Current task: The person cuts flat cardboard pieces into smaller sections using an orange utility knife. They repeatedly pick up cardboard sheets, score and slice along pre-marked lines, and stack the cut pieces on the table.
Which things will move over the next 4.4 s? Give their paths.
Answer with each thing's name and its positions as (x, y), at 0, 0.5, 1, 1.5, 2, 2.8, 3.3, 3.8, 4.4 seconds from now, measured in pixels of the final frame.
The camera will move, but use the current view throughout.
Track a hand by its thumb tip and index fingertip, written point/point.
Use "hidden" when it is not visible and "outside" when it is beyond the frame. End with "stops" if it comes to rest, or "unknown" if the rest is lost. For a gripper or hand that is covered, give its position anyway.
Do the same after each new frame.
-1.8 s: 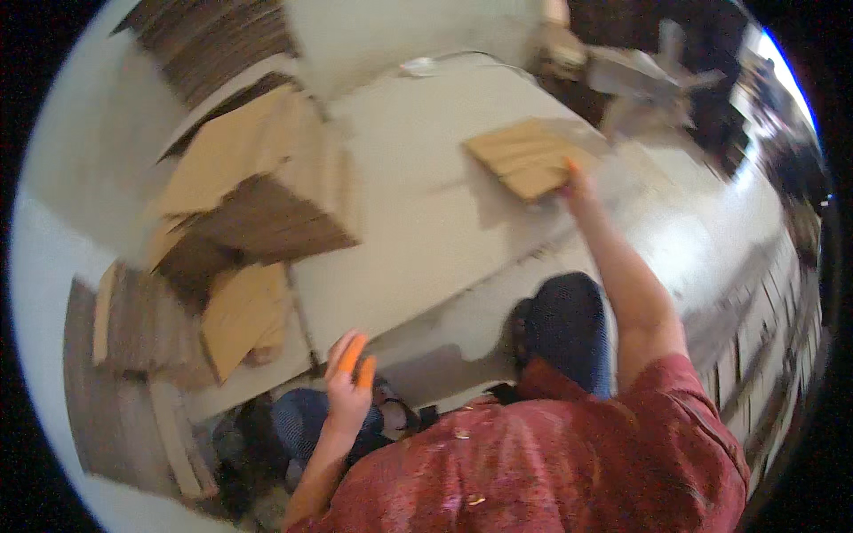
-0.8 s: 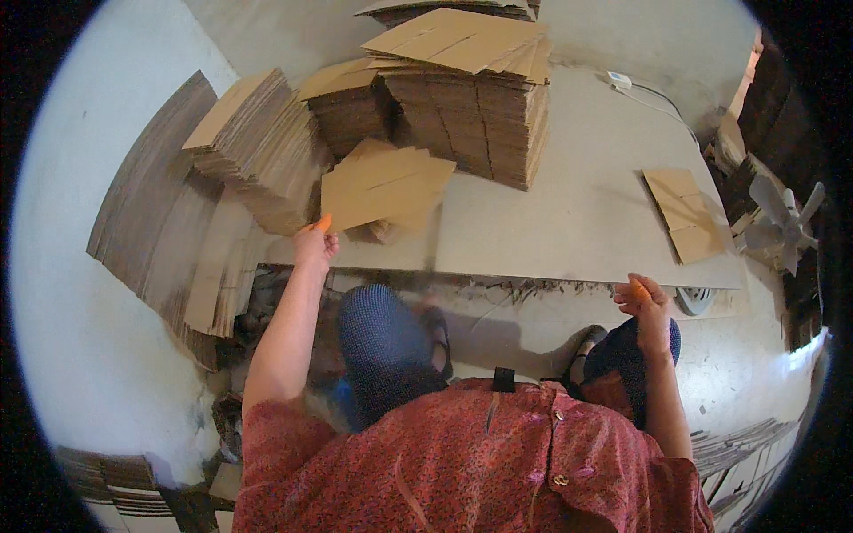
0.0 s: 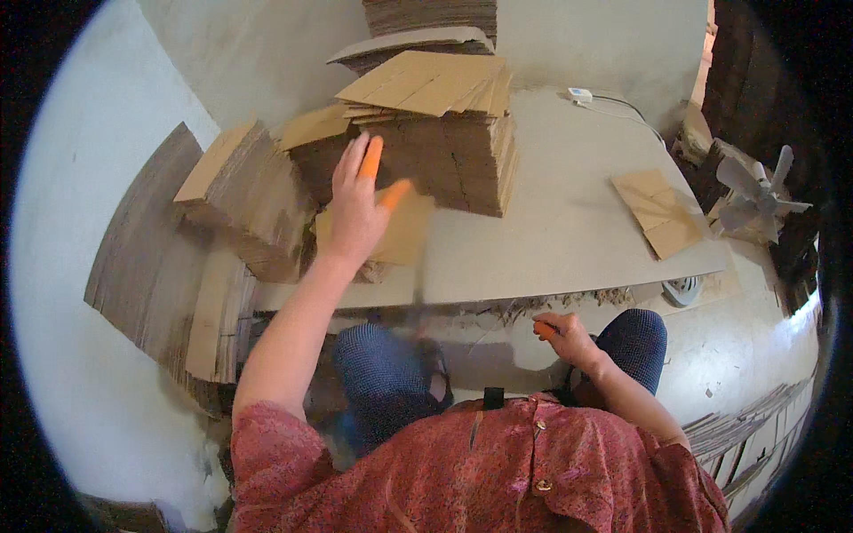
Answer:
large two-slot cardboard sheet: (416, 81) (415, 81) (532, 198) (559, 259) (556, 253) (562, 252) (562, 252) (566, 253) (508, 289)
small single-slot cardboard piece: (393, 229) (393, 229) (393, 229) (393, 229) (378, 217) (370, 232) (369, 218) (376, 215) (380, 217)
left hand: (403, 182)/(378, 139) (410, 105)/(412, 97) (520, 271)/(540, 254) (320, 259)/(293, 255) (305, 242)/(303, 239) (325, 262)/(311, 260) (335, 250)/(310, 260) (369, 244)/(357, 253) (490, 290)/(493, 281)
right hand: (537, 328)/(535, 320) (539, 329)/(539, 322) (588, 282)/(608, 236) (593, 291)/(590, 280) (586, 289)/(583, 277) (589, 291)/(588, 278) (589, 295)/(588, 282) (592, 289)/(590, 280) (551, 342)/(540, 317)

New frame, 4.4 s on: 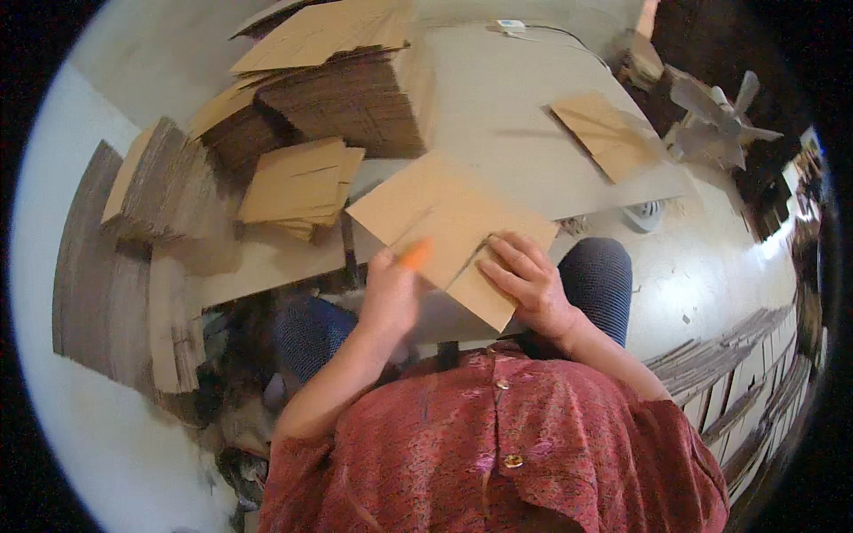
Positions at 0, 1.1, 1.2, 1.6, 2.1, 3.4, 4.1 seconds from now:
large two-slot cardboard sheet: (450, 233) (494, 222) (491, 221) (548, 146) (503, 142) (496, 174) (514, 171)
small single-slot cardboard piece: (293, 181) (293, 181) (298, 180) (374, 155) (503, 189) (520, 187) (520, 210)
small single-slot cardboard piece: hidden hidden hidden (312, 185) (312, 185) (312, 185) (331, 178)
left hand: (425, 238)/(428, 227) (343, 199)/(317, 197) (326, 198)/(310, 200) (337, 177)/(330, 185) (479, 204)/(471, 201) (415, 238)/(377, 174) (322, 197)/(323, 173)
right hand: (505, 287)/(487, 262) (537, 242)/(525, 244) (534, 241)/(522, 242) (599, 233)/(590, 222) (566, 215)/(570, 225) (550, 221)/(570, 187) (573, 192)/(556, 151)

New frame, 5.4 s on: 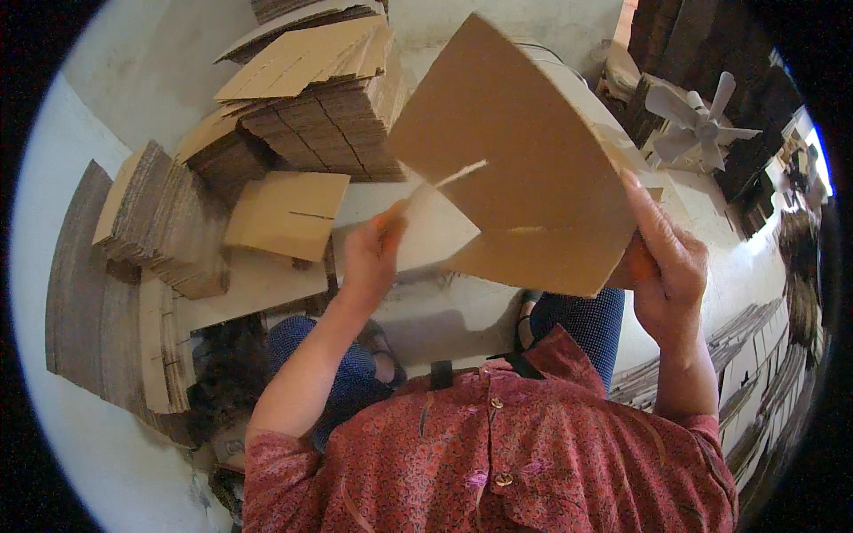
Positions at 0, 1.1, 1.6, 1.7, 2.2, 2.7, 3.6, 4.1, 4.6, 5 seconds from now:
large two-slot cardboard sheet: (520, 153) (511, 151) (488, 181) (489, 181) (463, 175) (459, 218) (499, 228) (510, 215) (498, 203) (533, 187)
small single-slot cardboard piece: (533, 260) (532, 267) (511, 273) (508, 269) (470, 251) (481, 256) (497, 298) (463, 278) (454, 291) (433, 315)
small single-slot cardboard piece: (420, 197) (421, 205) (427, 219) (430, 214) (425, 213) (438, 195) (485, 176) (506, 156) (475, 149) (474, 158)
left hand: (401, 225)/(401, 216) (407, 236)/(407, 215) (419, 243)/(422, 219) (422, 241)/(424, 218) (422, 229)/(425, 211) (429, 228)/(429, 212) (477, 261)/(490, 217) (410, 248)/(402, 230) (440, 226)/(454, 228) (435, 346)/(427, 328)
right hand: (632, 240)/(621, 174) (645, 261)/(622, 179) (601, 253)/(576, 185) (596, 249)/(568, 185) (562, 213)/(526, 159) (519, 238)/(490, 200) (513, 232)/(499, 216) (567, 197)/(554, 181) (555, 226)/(551, 206) (562, 213)/(567, 196)

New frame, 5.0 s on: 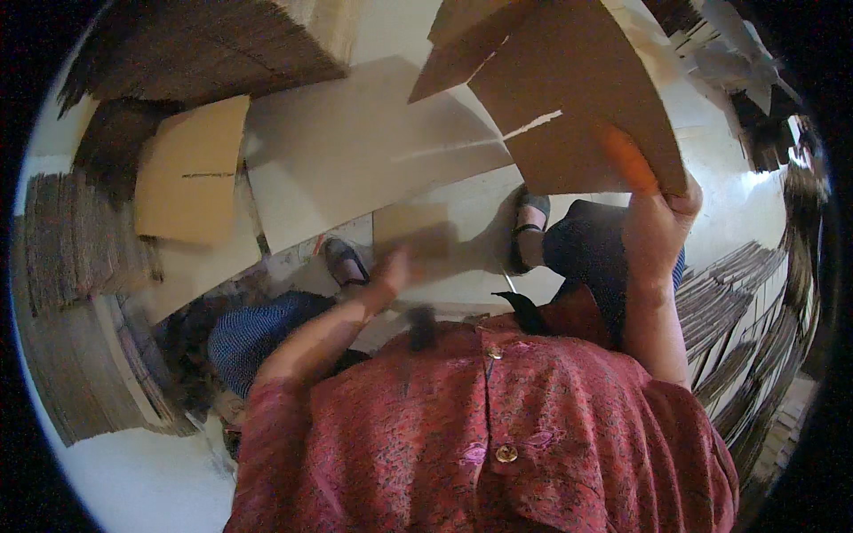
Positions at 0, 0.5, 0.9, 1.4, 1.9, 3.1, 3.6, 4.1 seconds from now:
large two-slot cardboard sheet: (566, 100) (585, 103) (564, 74) (572, 59) (562, 49) hidden hidden hidden
small single-slot cardboard piece: (413, 233) (422, 245) (432, 257) (447, 277) (354, 161) (425, 87) (438, 93) (434, 91)
small single-slot cardboard piece: (460, 47) (466, 55) (441, 28) outside outside hidden hidden hidden
left hand: (420, 272)/(408, 248) (423, 248)/(408, 233) (429, 240)/(422, 240) (401, 290)/(399, 285) (315, 215)/(310, 200) (390, 147)/(387, 141) (401, 147)/(396, 139) (403, 147)/(399, 143)
right hand: (615, 154)/(623, 128) (633, 181)/(654, 159) (612, 153)/(624, 128) (602, 109)/(596, 92) (613, 93)/(595, 71) unknown

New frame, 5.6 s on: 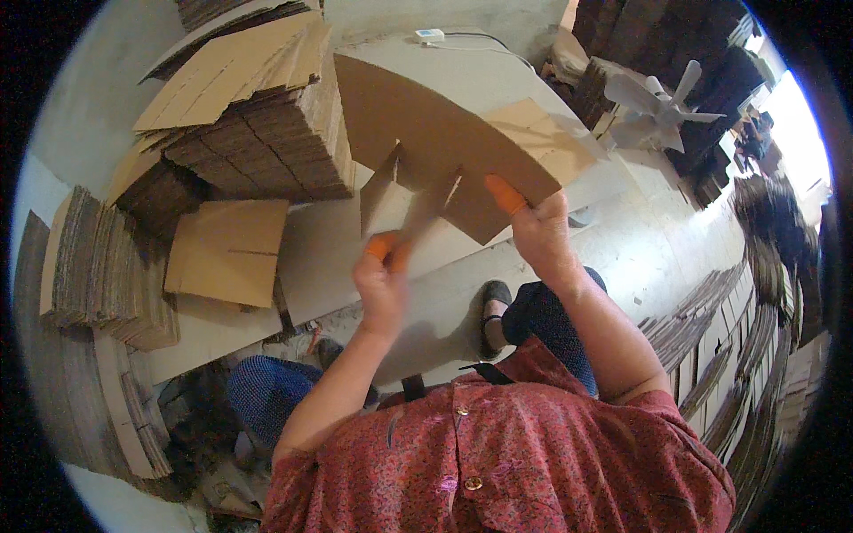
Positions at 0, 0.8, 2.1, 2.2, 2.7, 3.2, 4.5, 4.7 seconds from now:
large two-slot cardboard sheet: (446, 147) (452, 155) (444, 170) (441, 185) (445, 184) (496, 176) (495, 169) (491, 180)
small single-slot cardboard piece: (429, 213) (448, 213) (452, 226) (442, 219) (450, 212) (513, 226) (528, 191) (524, 205)
small single-slot cardboard piece: (381, 184) (385, 192) (389, 183) (387, 174) (402, 158) (478, 140) (450, 139) (451, 147)
left hand: (403, 246)/(403, 241) (431, 227)/(408, 194) (375, 211)/(371, 203) (370, 211)/(363, 199) (402, 226)/(365, 187) (509, 271)/(499, 216) (469, 196)/(464, 185) (459, 202)/(455, 192)
right hand: (492, 188)/(490, 189) (493, 209)/(493, 211) (494, 214)/(493, 219) (485, 219)/(487, 226) (516, 178)/(523, 150) (517, 214)/(504, 196) (528, 226)/(567, 186) (561, 212)/(570, 206)

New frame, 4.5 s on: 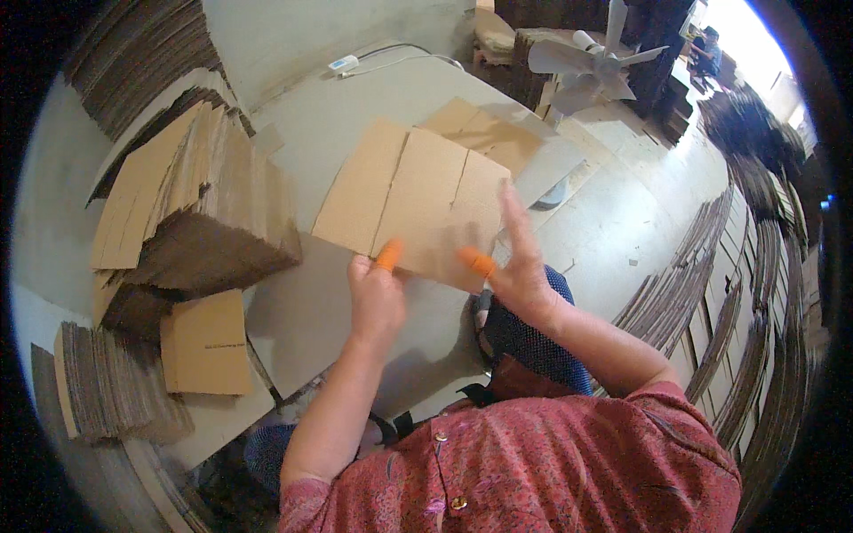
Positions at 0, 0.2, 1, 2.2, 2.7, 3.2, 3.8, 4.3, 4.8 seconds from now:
large two-slot cardboard sheet: (416, 203) (419, 213) (464, 148) (476, 144) stops
small single-slot cardboard piece: (460, 213) (464, 226) (490, 165) hidden hidden hidden hidden hidden hidden
small single-slot cardboard piece: (363, 187) (368, 192) (436, 130) hidden hidden hidden hidden hidden hidden
large two-slot cardboard sheet: (136, 200) (136, 200) (136, 200) (118, 210) (323, 243) (369, 276) (390, 311) (400, 303) (414, 306)
left hand: (398, 240)/(392, 228) (394, 246)/(388, 235) (418, 184)/(406, 170) (92, 279)/(91, 262) (262, 387)/(246, 344) (309, 388)/(302, 362) (351, 383)/(370, 382) (284, 402)/(275, 388) (240, 393)/(205, 380)
right hand: (467, 253)/(498, 196) (504, 222)/(520, 205) (517, 162)/(514, 163) (425, 293)/(419, 282) (348, 346)/(325, 324) (427, 326)/(409, 322) (440, 338)/(426, 336) (446, 332)/(434, 326) (461, 340)/(448, 335)

